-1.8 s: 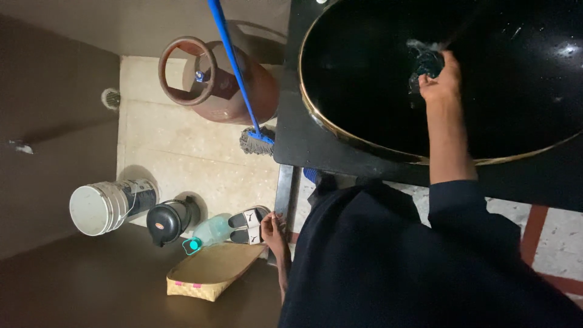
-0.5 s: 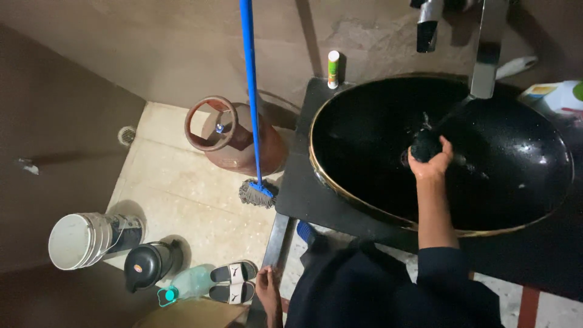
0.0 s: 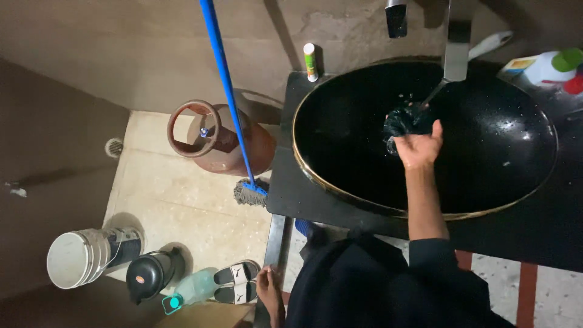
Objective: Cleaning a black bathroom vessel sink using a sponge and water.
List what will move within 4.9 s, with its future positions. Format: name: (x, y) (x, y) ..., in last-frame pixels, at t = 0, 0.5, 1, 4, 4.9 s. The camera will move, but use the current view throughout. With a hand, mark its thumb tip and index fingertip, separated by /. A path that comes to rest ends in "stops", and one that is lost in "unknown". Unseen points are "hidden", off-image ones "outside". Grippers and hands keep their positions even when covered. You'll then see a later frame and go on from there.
dark green scrub sponge: (408, 123) (407, 127) (403, 125) (493, 174) (434, 178)
left hand: (269, 270)/(272, 268) (270, 266)/(272, 264) (269, 269)/(270, 266) (282, 269)/(284, 267) (277, 271)/(279, 269)
right hand: (439, 121)/(421, 104) (426, 121)/(413, 110) (426, 115)/(410, 104) (496, 191)/(494, 182) (483, 112)/(479, 109)

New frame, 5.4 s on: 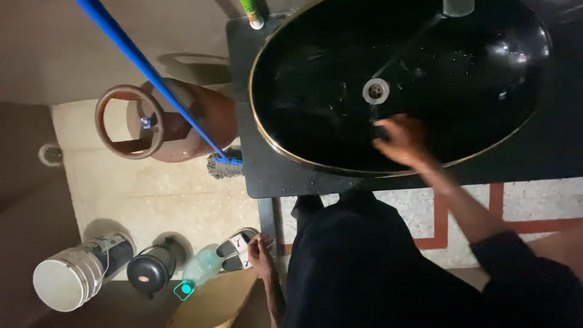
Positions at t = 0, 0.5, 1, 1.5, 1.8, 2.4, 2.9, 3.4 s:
dark green scrub sponge: (382, 133) (378, 97) (365, 28) (443, 99) (344, 137) (395, 89) (387, 83) (381, 100)
left hand: (258, 239)/(260, 235) (257, 241)/(258, 239) (262, 241)/(264, 239) (256, 231)/(258, 228) (263, 220)/(264, 215) (274, 217)/(274, 211) (294, 170)/(294, 164) outside
right hand: (376, 142)/(378, 124) (406, 112)/(385, 102) (389, 33)/(382, 17) (442, 132)/(444, 109) (344, 144)/(339, 126) (409, 65)/(394, 62) (403, 59)/(390, 59) (393, 76)/(375, 79)

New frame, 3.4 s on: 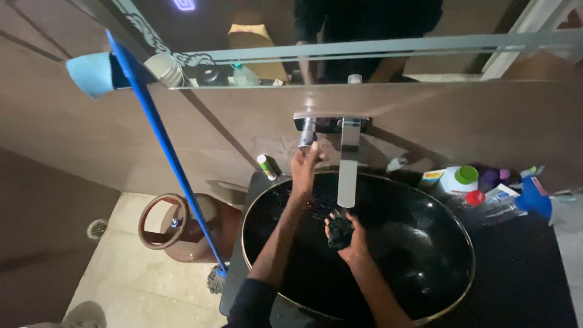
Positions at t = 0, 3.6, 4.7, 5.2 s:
dark green scrub sponge: (340, 231) hidden (418, 270) (426, 273)
left hand: (314, 146)/(319, 150) outside unknown
right hand: (349, 214)/(337, 213) (398, 274)/(406, 265) (427, 254)/(437, 253) (426, 263)/(440, 253)

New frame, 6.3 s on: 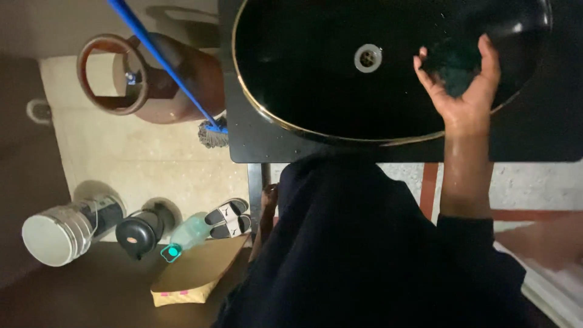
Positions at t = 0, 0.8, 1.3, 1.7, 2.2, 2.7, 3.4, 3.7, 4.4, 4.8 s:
dark green scrub sponge: (453, 64) (447, 65) (446, 69) (452, 70) (476, 67) (459, 84) (473, 81) (470, 75) (493, 61) outside
left hand: (278, 178)/(278, 177) (274, 174)/(277, 175) (274, 172)/(275, 170) (274, 173)/(275, 175) (273, 174)/(273, 174) (269, 182)/(272, 181) (243, 92)/(236, 91) (275, 65)/(242, 68) (279, 74)/(246, 77) (276, 72)/(244, 74)
right hand: (486, 40)/(454, 34) (472, 41)/(451, 37) (470, 47)/(453, 43) (478, 47)/(459, 44) (463, 51)/(461, 59) (449, 72)/(452, 82) (465, 67)/(471, 71) (462, 94)/(465, 63) (480, 90)/(485, 80) (503, 24)/(493, 3)

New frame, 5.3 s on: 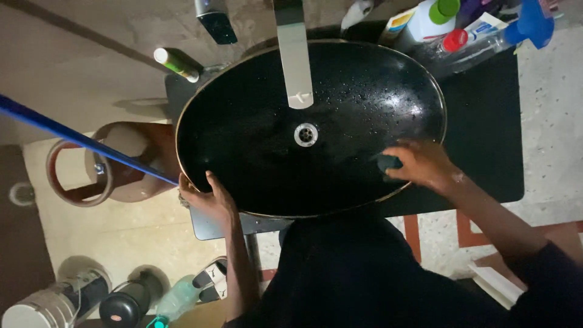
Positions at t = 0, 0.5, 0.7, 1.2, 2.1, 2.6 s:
dark green scrub sponge: (390, 164) (399, 133) (425, 127) (412, 134) (431, 136) (441, 133)
right hand: (391, 171)/(385, 154) (393, 141)/(404, 125) (415, 134)/(429, 127) (394, 150)/(418, 117) (422, 142)/(432, 125) (431, 139)/(445, 107)

